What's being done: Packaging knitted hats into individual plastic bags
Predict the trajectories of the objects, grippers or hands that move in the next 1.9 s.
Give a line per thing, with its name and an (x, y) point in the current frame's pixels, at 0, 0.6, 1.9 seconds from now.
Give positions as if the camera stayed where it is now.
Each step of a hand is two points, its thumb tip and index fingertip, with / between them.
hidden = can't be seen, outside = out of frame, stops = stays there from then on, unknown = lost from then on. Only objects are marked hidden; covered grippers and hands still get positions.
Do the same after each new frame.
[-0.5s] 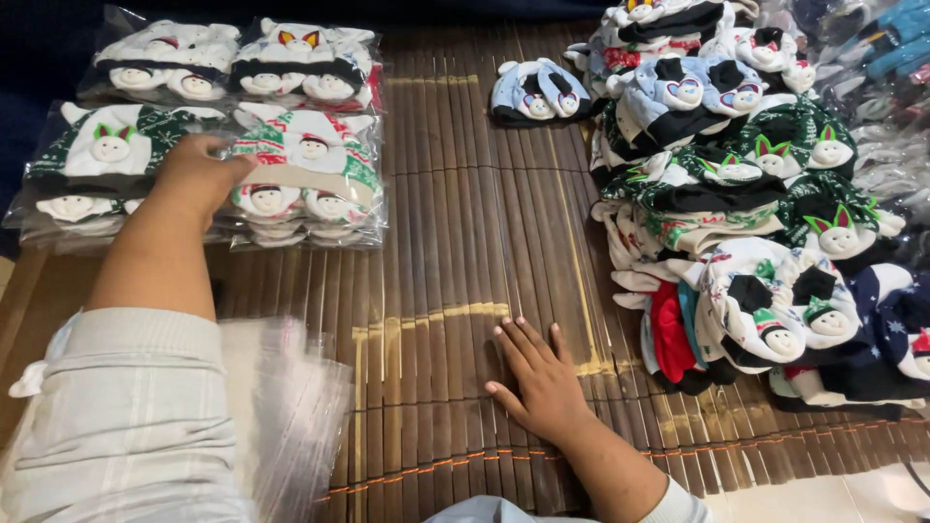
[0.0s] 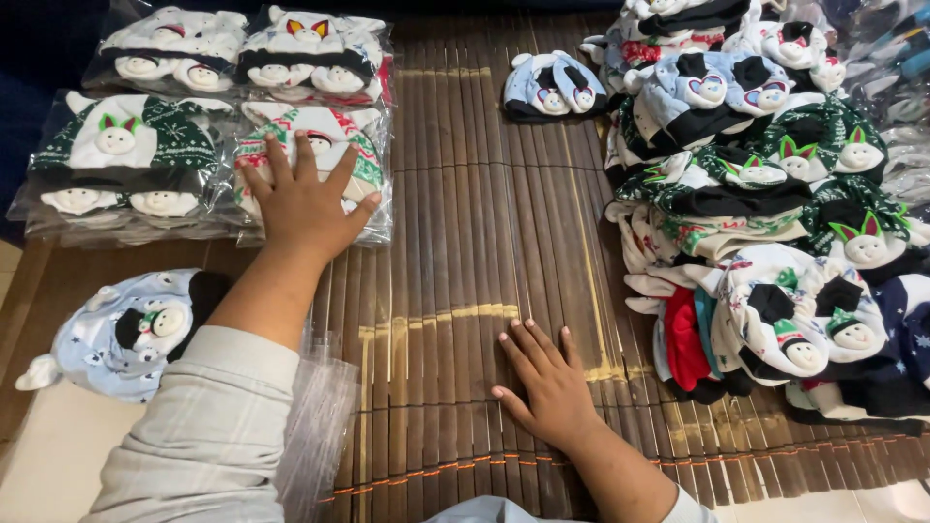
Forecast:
left hand: (373, 196)/(350, 146) (362, 247)/(360, 182) (492, 291)/(495, 248)
right hand: (495, 390)/(507, 333) (493, 391)/(505, 334) (542, 179)/(544, 135)

